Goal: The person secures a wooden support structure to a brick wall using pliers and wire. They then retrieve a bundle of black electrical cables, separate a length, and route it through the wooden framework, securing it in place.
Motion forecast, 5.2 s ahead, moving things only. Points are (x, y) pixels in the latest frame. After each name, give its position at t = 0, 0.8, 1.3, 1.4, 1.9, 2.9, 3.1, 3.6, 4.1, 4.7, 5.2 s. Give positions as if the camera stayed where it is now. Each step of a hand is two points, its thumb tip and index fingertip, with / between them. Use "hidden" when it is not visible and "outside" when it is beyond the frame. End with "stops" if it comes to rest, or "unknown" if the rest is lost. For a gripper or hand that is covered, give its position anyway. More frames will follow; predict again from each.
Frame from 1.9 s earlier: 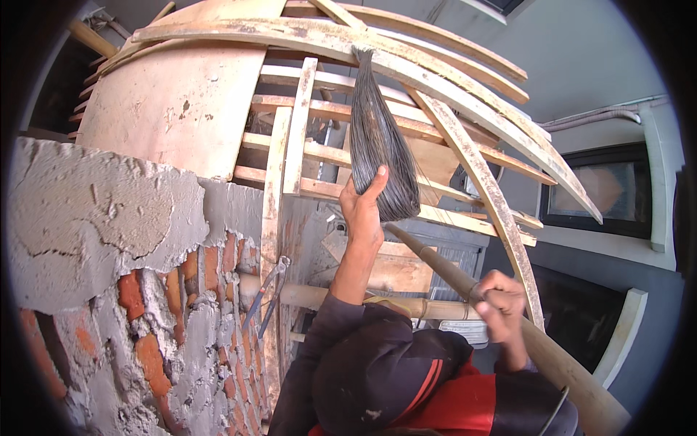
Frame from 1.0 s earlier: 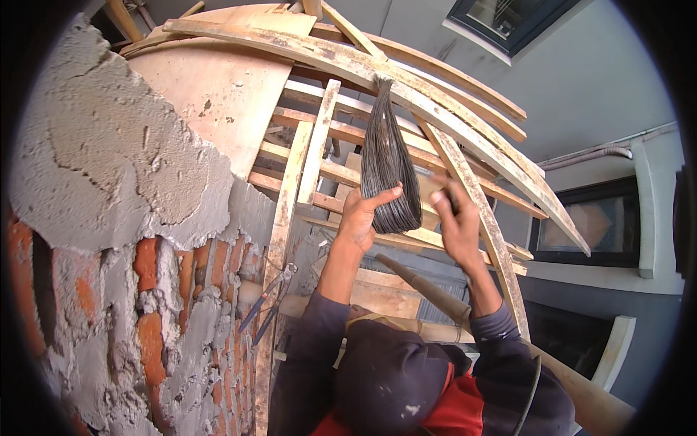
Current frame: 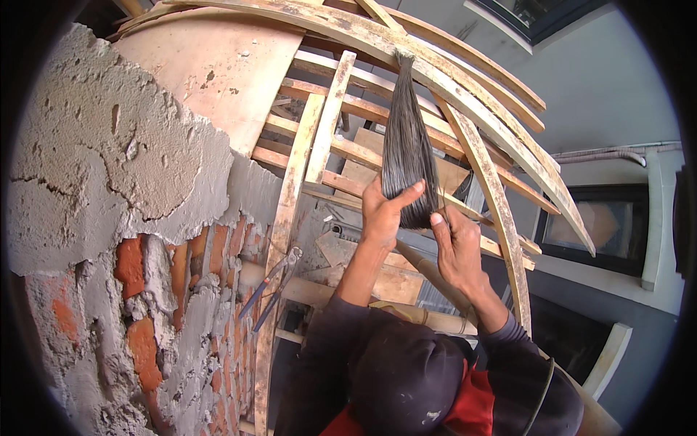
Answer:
looped bundle of dark wire: (408, 147) (435, 135) (428, 131) (413, 127) (462, 136) (460, 165) (452, 165) stops
thin length of wire strands: (439, 202) (544, 268) hidden hidden (653, 223) (565, 173) (519, 166) (375, 205) (388, 194) (433, 168) (433, 173)
left hand: (423, 186)/(415, 170) (455, 153)/(443, 138) (454, 150)/(435, 148) (424, 157)/(401, 137) (429, 158)/(425, 147) (427, 202)/(414, 189) (419, 203)/(402, 186) (361, 159)/(385, 153) (357, 116)/(372, 104) (417, 212)/(428, 217) (410, 213)/(419, 195)
right hand: (434, 219)/(443, 229) (551, 290)/(540, 317) unknown

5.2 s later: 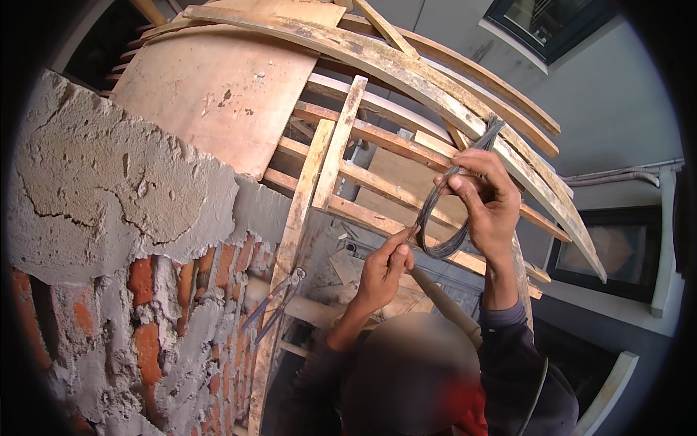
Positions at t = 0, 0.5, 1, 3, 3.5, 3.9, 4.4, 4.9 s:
thin length of wire strands: (428, 209) (418, 217) (415, 227) (264, 158) (192, 202) (182, 215) (400, 261) (449, 241)
left hand: (405, 246)/(416, 228) (395, 254)/(403, 231) (399, 256)/(401, 239) unknown
right hand: (454, 181)/(454, 160) (445, 187)/(441, 177) (439, 190)/(435, 188) (371, 302)/(363, 289) (380, 289)/(368, 276) (376, 293)/(363, 282) (472, 280)/(470, 278) (478, 240)/(485, 243)

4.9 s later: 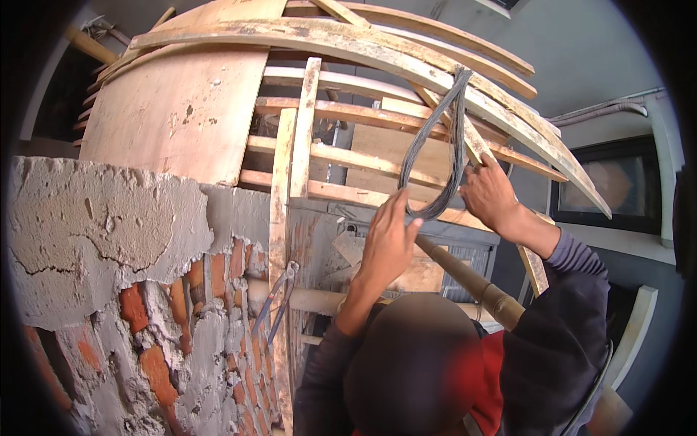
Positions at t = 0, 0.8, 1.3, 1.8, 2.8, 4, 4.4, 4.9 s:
thin length of wire strands: (438, 203) (394, 219) (336, 207) (369, 201) (355, 197) (342, 208) (344, 194) (349, 194)
left hand: (419, 221)/(405, 191) (320, 112)/(362, 97) unknown
right hand: (470, 196)/(478, 198) (426, 261)/(396, 242) (444, 269)/(433, 265) (418, 243)/(415, 235) (361, 173)/(360, 163) (360, 181)/(353, 168) (351, 159)/(338, 143) (357, 173)/(349, 164)

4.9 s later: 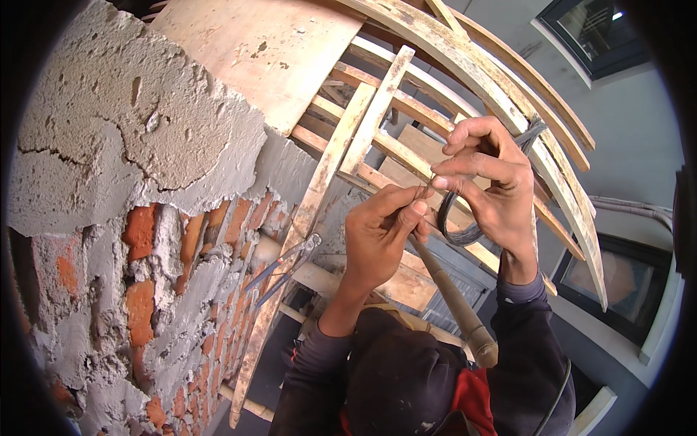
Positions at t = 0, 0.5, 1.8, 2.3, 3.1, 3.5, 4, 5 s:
thin length of wire strands: (423, 196) (422, 197) (366, 213) (445, 170) (460, 162) (498, 163) (493, 164) (505, 160)
left hand: (422, 204)/(429, 188) (417, 206)/(432, 193) (348, 120)/(368, 120) (339, 49)/(350, 40) (342, 63)/(355, 60) (373, 134)/(384, 136) (347, 116)/(359, 113) (394, 52)/(406, 59)
right hand: (440, 179)/(438, 168) (434, 185)/(432, 168) (380, 245)/(370, 234) (529, 232)/(522, 224) (527, 218)/(524, 215) (621, 149)/(613, 139) (606, 157)/(602, 155) (591, 230)/(592, 223)

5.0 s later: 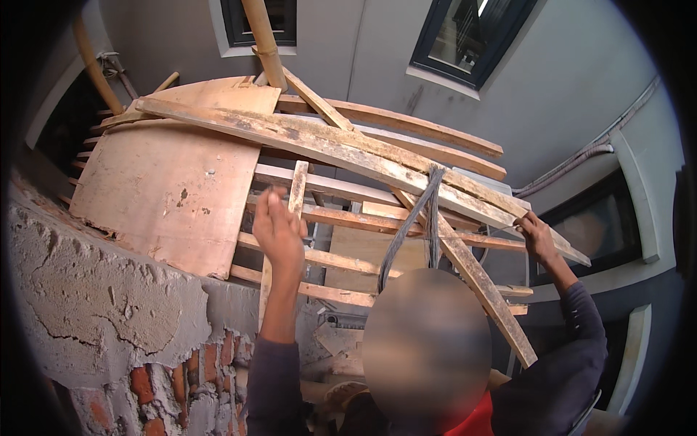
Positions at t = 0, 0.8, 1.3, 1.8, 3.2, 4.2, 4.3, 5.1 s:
thin length of wire strands: (403, 232) (345, 288) (396, 263) (401, 273) (363, 285) (370, 278) (368, 276) (362, 283)
left hand: (273, 192)/(286, 191) (249, 248)/(258, 242) (324, 278)/(335, 275) (332, 282)/(344, 283) (295, 276)/(301, 266) (302, 241)/(316, 229) (295, 236)/(308, 223) (298, 187)/(312, 182)
right hand: (519, 229)/(517, 223) (405, 306)/(400, 291) (438, 218)/(435, 219) (445, 249)/(435, 244) (438, 295)/(424, 294) (429, 285)/(415, 275) (434, 281)/(420, 271) (470, 318)/(466, 315)

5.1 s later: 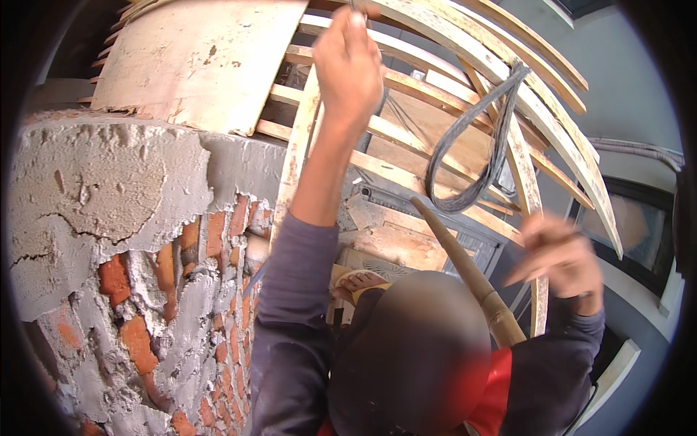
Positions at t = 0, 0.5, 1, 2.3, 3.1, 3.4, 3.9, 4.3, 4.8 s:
thin length of wire strands: (430, 158) (453, 184) (432, 191) (408, 167) (480, 168) (390, 187) (546, 156) (551, 161) (399, 283)
metal pliers with blue handles: (254, 280) (254, 280) (254, 280) (254, 280) (254, 280) (254, 280) (254, 280) (274, 258) (289, 308)
left hand: (366, 16)/(387, 15) (380, 93)/(390, 87) (383, 74)/(399, 75) (350, 90)/(363, 84) (389, 105)/(411, 108) (356, 79)/(366, 73) (316, 226)/(299, 195) (283, 256)/(277, 236) (308, 276)/(306, 260)
right hand: (537, 262)/(534, 255) (548, 227)/(538, 223) (544, 257)/(535, 243) (507, 280)/(496, 272) (580, 141)/(568, 122) (484, 276)/(472, 274) (538, 189)/(535, 184) (533, 186)/(531, 185) (413, 301)/(417, 291)

